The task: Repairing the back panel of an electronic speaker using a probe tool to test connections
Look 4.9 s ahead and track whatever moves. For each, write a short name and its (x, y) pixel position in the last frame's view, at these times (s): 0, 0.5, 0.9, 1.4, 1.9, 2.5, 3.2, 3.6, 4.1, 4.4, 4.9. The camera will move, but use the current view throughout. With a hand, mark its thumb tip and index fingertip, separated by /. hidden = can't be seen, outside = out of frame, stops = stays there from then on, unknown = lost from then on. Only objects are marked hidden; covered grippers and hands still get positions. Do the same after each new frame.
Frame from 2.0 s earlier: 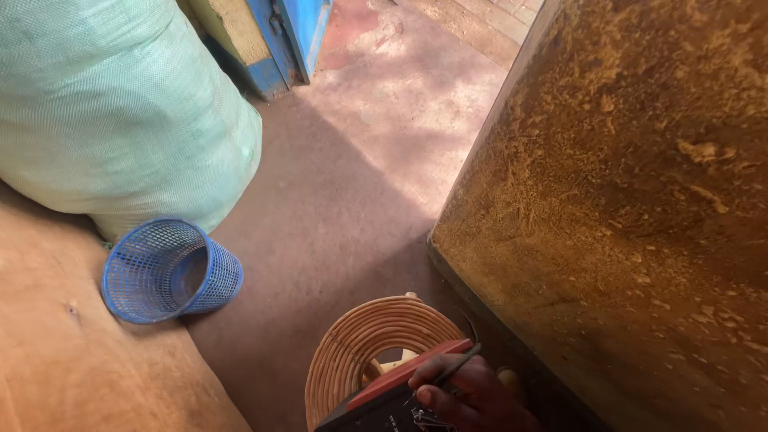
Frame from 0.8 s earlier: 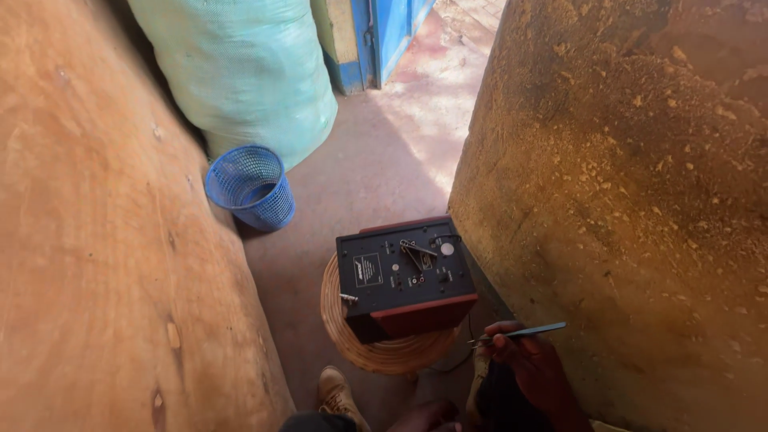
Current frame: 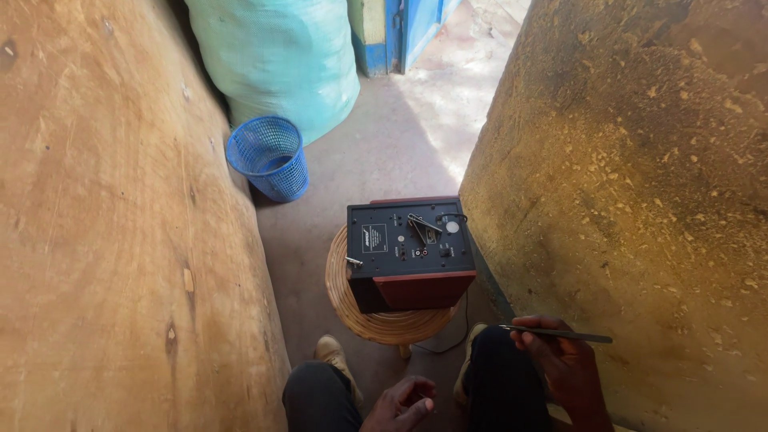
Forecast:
metal tweezers probe: (557, 334) (527, 307) (536, 297) (529, 288) (527, 293) (509, 284) (467, 262) (463, 261) (470, 260) (464, 242) (453, 236)
black and red speaker: (409, 251) (409, 251) (409, 251) (409, 251) (409, 251) (409, 251) (414, 244) (414, 244) (415, 243) (414, 241) (415, 236)
left hand: (429, 398)/(434, 388) (398, 373)/(405, 365) (394, 351)/(400, 347) (387, 349)/(394, 346) (393, 348)/(399, 344) (402, 292)/(397, 275) (402, 291)/(399, 276) (404, 290)/(399, 275) (404, 281)/(401, 274) (403, 276)/(400, 271) (403, 272)/(402, 268)
right hand: (526, 339)/(518, 324) (499, 317)/(492, 300) (512, 308)/(504, 293) (504, 299)/(506, 283) (503, 302)/(498, 287) (489, 293)/(486, 278) (450, 268)/(449, 255) (448, 267)/(446, 253) (449, 265)/(451, 258) (445, 244)/(448, 238) (435, 242)/(440, 233)

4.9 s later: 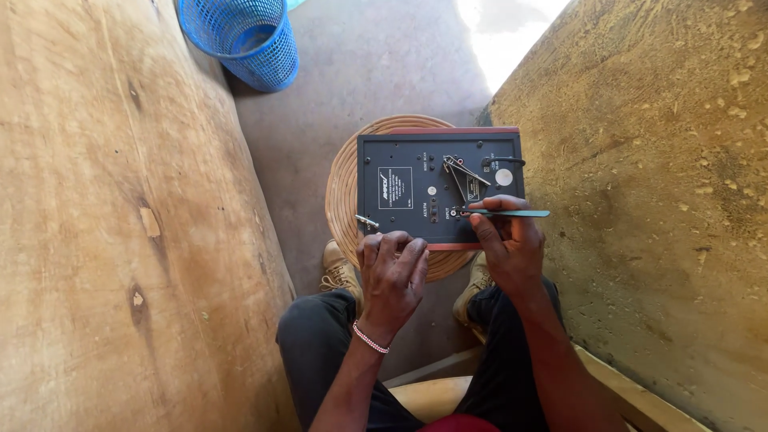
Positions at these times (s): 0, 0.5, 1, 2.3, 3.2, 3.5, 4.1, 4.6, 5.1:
metal tweezers probe: (505, 212) (488, 207) (492, 237) (495, 240) (501, 249) (516, 216) stops
black and red speaker: (440, 187) (439, 187) (438, 186) (439, 183) (440, 184) (439, 180) (436, 170) stops
left hand: (426, 247)/(426, 242) (427, 245)/(426, 240) (426, 245)/(427, 237) (427, 243)/(428, 235) (429, 243)/(428, 235) (432, 240)/(427, 232) (429, 180)/(426, 167) stops
right hand: (477, 216)/(487, 205) (464, 210)/(473, 200) (463, 225)/(476, 222) (463, 225)/(477, 228) (476, 238)/(487, 233) (485, 213)/(497, 208) (482, 212)/(492, 199) stops

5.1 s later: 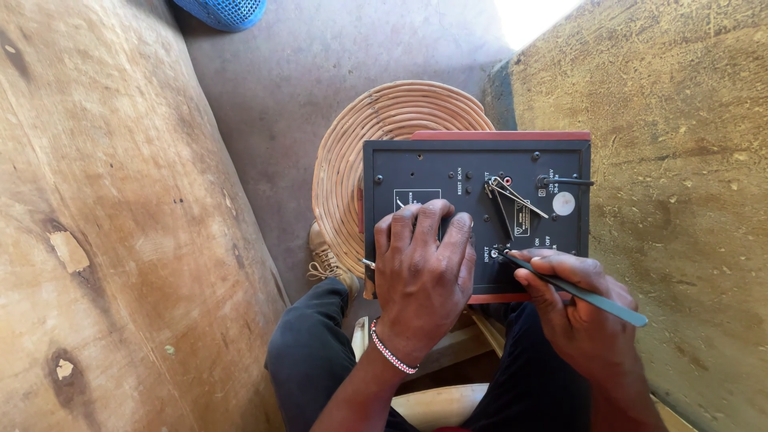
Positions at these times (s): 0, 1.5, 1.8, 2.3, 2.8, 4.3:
metal tweezers probe: (574, 288) (591, 247) (594, 239) (592, 243) (591, 242) (598, 251)
right hand: (520, 281)/(541, 264) (544, 261)/(551, 244) (553, 255)/(554, 240) (556, 255)/(561, 240) (561, 252)/(563, 236) (554, 262)/(567, 248)

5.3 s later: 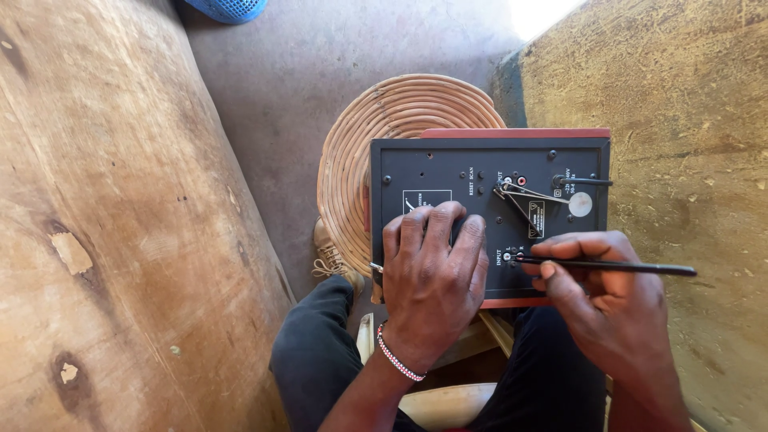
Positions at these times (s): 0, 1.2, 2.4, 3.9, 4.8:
metal tweezers probe: (607, 265) (606, 232) (560, 271) (615, 307) (618, 300)
black and red speaker: (488, 218) (491, 218) (494, 249) (445, 224) (465, 246)
left hand: (477, 247)/(477, 218) (479, 246)/(478, 218) (481, 258)/(482, 235) (429, 235)/(426, 230) (452, 246)/(446, 238)
right hand: (549, 276)/(552, 251) (564, 249)/(573, 235) (531, 287)/(532, 265) (580, 341)/(588, 316) (592, 327)/(601, 308)

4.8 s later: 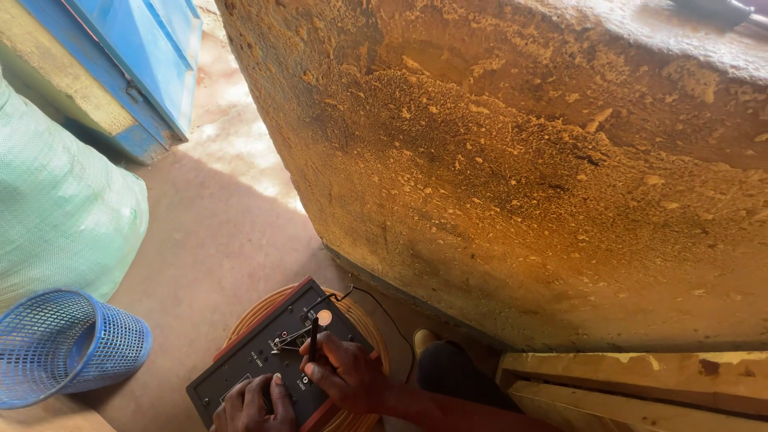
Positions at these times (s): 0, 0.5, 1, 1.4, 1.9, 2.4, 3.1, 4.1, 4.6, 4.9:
metal tweezers probe: (313, 342) (314, 338) (310, 343) (297, 342) (279, 348) (272, 349) (258, 334) (268, 346) (255, 358) (255, 350)
black and red speaker: (286, 372) (288, 368) (286, 369) (252, 380) (226, 388) (228, 383) (224, 383) (217, 386) stops
left hand: (275, 381)/(268, 381) (279, 378)/(270, 377) (275, 377)/(269, 377) (249, 381)/(243, 381) (218, 393)/(220, 391) (220, 388)/(220, 381) (217, 388)/(216, 381) (211, 390)/(211, 385) stops
right hand: (312, 369)/(307, 355) (312, 363)/(306, 347) (310, 365)/(303, 349) (293, 362)/(286, 347) (272, 365)/(270, 352) (264, 369)/(263, 354) (255, 356)/(256, 349) (258, 366)/(259, 355) (247, 378)/(247, 367) (248, 372)/(248, 363)

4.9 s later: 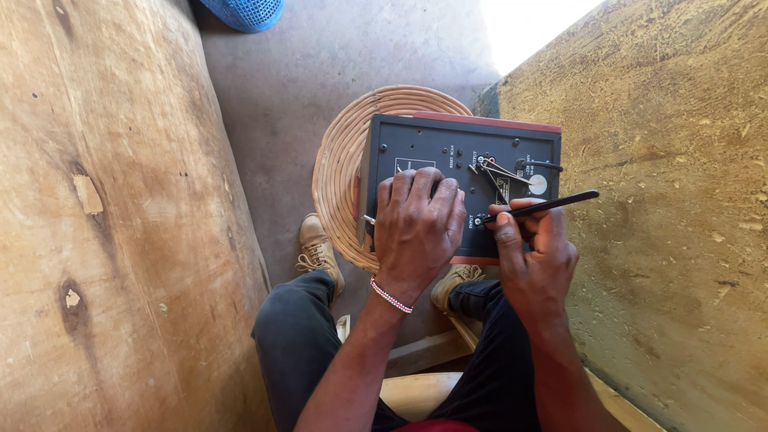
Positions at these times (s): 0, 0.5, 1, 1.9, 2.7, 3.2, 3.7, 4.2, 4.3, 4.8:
metal tweezers probe: (541, 206) (547, 200) (529, 242) (536, 245) (551, 297) (551, 288) (525, 264) (525, 257) (527, 255) (531, 250)
black and red speaker: (462, 188) (469, 195) (478, 214) (477, 229) (484, 235) (484, 233) (469, 204) (466, 198) stops
left hand: (459, 188)/(452, 181) (465, 192)/(457, 189) (476, 212)/(471, 200) (470, 222)/(464, 214) (472, 228)/(466, 222) (472, 224)/(467, 220) (455, 197)/(449, 196) (454, 194)/(450, 190) stops
right hand: (506, 215)/(512, 206) (510, 211)/(513, 205) (507, 247)/(508, 233) (509, 253)/(516, 244) (533, 294)/(543, 277) (532, 285)/(542, 273) (501, 250)/(508, 243) (499, 245)/(505, 238) (498, 244)/(505, 237) (499, 238)/(503, 232)

